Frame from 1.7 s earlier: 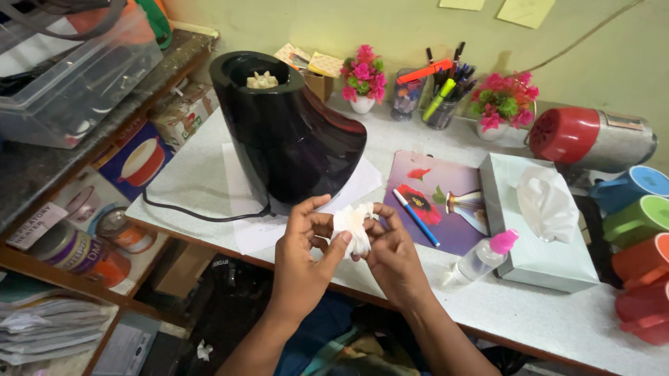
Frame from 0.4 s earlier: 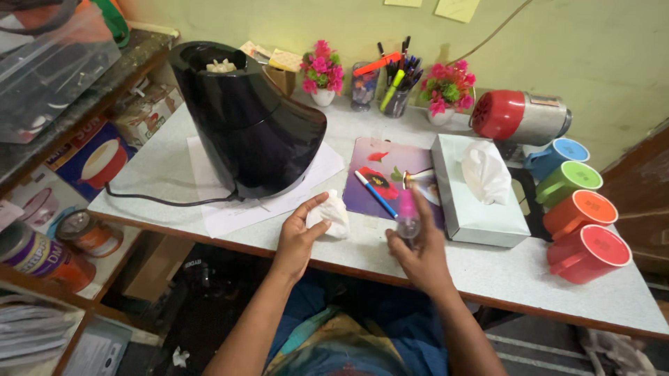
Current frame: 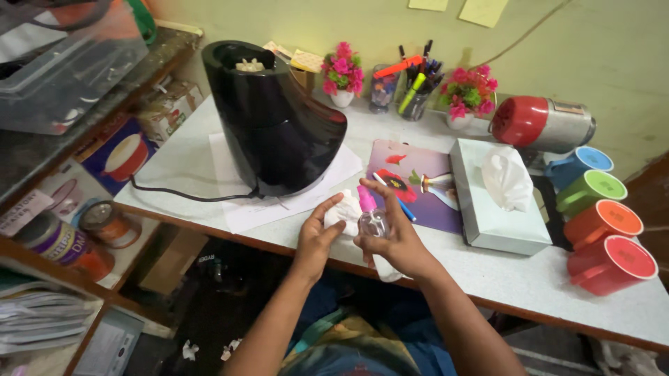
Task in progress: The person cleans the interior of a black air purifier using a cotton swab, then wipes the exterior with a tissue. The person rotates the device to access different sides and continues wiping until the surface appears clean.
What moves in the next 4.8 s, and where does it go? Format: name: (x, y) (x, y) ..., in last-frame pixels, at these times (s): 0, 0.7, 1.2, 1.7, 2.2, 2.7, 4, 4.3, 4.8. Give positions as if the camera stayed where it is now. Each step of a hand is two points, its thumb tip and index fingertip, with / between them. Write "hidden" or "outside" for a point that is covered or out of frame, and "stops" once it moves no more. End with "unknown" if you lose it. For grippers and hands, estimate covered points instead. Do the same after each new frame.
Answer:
crumpled white tissue: (344, 212) (291, 209) (288, 210) (287, 212) (316, 217) (330, 196) (260, 133) (275, 138) (325, 135)
clear spray bottle with pink cap: (373, 228) (329, 179) (320, 162) (329, 177) (434, 203) (436, 216) stops
left hand: (345, 225)/(344, 196) (288, 210)/(285, 196) (285, 212)/(284, 197) (285, 212)/(284, 198) (317, 222)/(317, 197) (330, 206)/(334, 165) (265, 92)/(243, 72) stops
right hand: (357, 244)/(364, 182) (312, 194)/(321, 143) (305, 176)/(312, 130) (312, 191)/(320, 150) (404, 204)/(448, 176) (339, 212)/(329, 192) (243, 207)/(243, 146) (256, 208)/(263, 151) (294, 175)/(320, 137)

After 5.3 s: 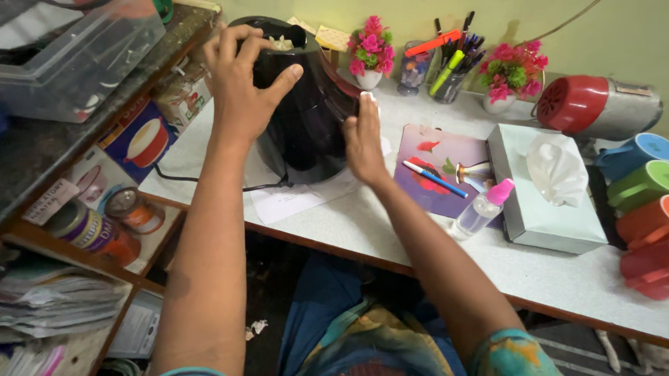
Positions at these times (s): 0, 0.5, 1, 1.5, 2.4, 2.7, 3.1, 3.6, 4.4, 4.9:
crumpled white tissue: (369, 101) (369, 137) (311, 173) (327, 151) (295, 142) (296, 181) (297, 224) (309, 235) (290, 157) (333, 133)
right hand: (350, 115)/(365, 92) (363, 134)/(368, 125) (321, 167)/(313, 163) (327, 153)/(321, 150) (302, 143)/(287, 134) (323, 193)/(304, 185) (290, 205)/(284, 196) (308, 223)/(301, 220) (301, 179)/(287, 156) (355, 138)/(341, 137)

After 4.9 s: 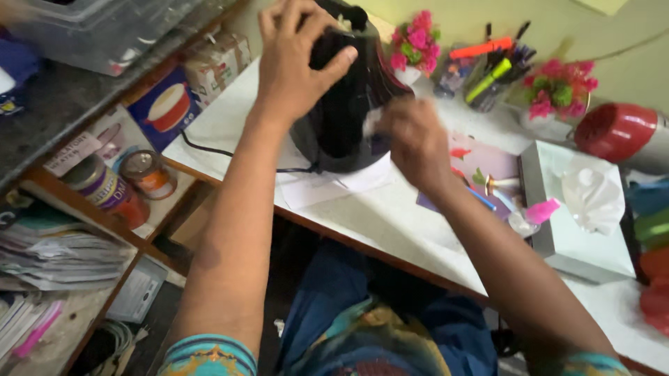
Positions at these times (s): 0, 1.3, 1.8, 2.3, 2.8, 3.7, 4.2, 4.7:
crumpled white tissue: (372, 122) (335, 110) (340, 115) (324, 126) (367, 120) (402, 116) (352, 162) (368, 157)
right hand: (393, 131)/(381, 127) (351, 119)/(337, 108) (354, 119)/(341, 108) (334, 145)/(324, 129) (375, 117)/(373, 116) (406, 112)/(407, 107) (364, 166)/(361, 159) (376, 155)/(378, 150)

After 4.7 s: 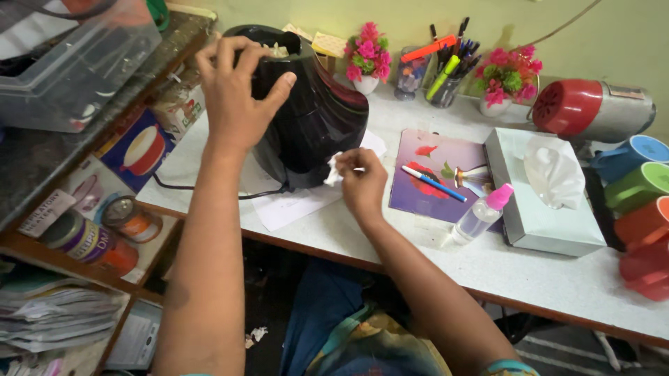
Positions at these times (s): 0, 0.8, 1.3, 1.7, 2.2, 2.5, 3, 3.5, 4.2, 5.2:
black appliance base: (303, 110) (294, 108) (296, 117) (294, 109) (282, 112) (282, 112) (282, 112) (282, 112) (265, 108) (276, 113)
crumpled white tissue: (334, 169) (341, 126) (304, 156) (264, 189) (269, 193) (277, 193) (271, 179) (296, 180) (294, 101) (289, 121)
left hand: (291, 81)/(269, 58) (296, 76)/(270, 57) (297, 86)/(272, 60) (275, 77)/(271, 34) (257, 128)/(229, 91) (267, 191)/(254, 194) (264, 181)/(260, 173) (291, 185)/(291, 170) (249, 71)/(259, 53) (279, 86)/(285, 64)
right hand: (342, 167)/(342, 161) (345, 119)/(347, 117) (286, 174)/(278, 165) (277, 180)/(268, 178) (316, 204)/(303, 199) (311, 211)/(302, 210) (301, 206)/(299, 191) (298, 190)/(303, 176) (301, 119)/(289, 106) (294, 124)/(295, 111)

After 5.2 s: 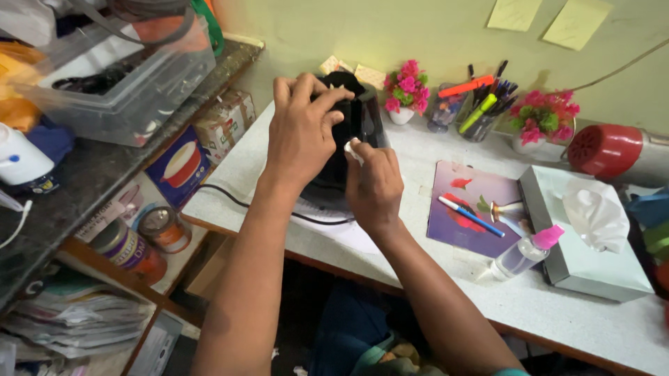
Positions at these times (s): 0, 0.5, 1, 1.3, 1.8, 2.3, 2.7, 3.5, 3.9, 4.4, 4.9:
black appliance base: (337, 141) (335, 140) (338, 141) (337, 139) (348, 141) (346, 138) (357, 134) (361, 137) (362, 134) (350, 140) (348, 143)
crumpled white tissue: (352, 150) (353, 142) (359, 136) (367, 151) (397, 138) (364, 151) (338, 165) (393, 155) (380, 173) (385, 183) (379, 195)
right hand: (349, 152)/(355, 141) (350, 142)/(363, 144) (356, 138)/(361, 142) (365, 156)/(369, 150) (393, 144)/(398, 135) (360, 159)/(358, 151) (341, 179)/(333, 167) (386, 149)/(390, 144) (376, 174)/(379, 170) (390, 181)/(387, 180) (385, 194)/(378, 194)

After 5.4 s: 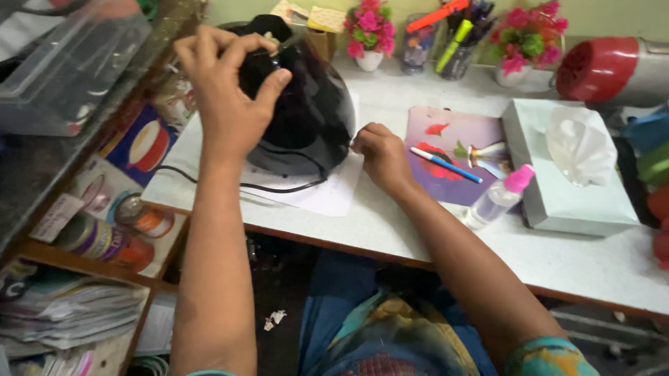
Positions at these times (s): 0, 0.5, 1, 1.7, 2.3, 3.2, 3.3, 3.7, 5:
crumpled white tissue: (354, 145) (354, 116) (347, 115) (343, 109) (330, 109) (331, 84) (325, 96) (322, 106) (302, 125)
left hand: (288, 77)/(269, 58) (292, 77)/(272, 61) (289, 71)/(271, 60) (272, 77)/(263, 51) (315, 53)/(293, 44) (314, 46)/(294, 37) (312, 45)/(292, 36) (301, 32)/(290, 36) (298, 32)/(288, 37)
right hand: (366, 145)/(356, 143) (354, 120)/(356, 118) (350, 109)/(350, 107) (344, 108)/(345, 100) (329, 110)/(333, 106) (334, 82)/(335, 80) (324, 96)/(327, 94) (325, 110)/(328, 107) (301, 135)/(306, 131)

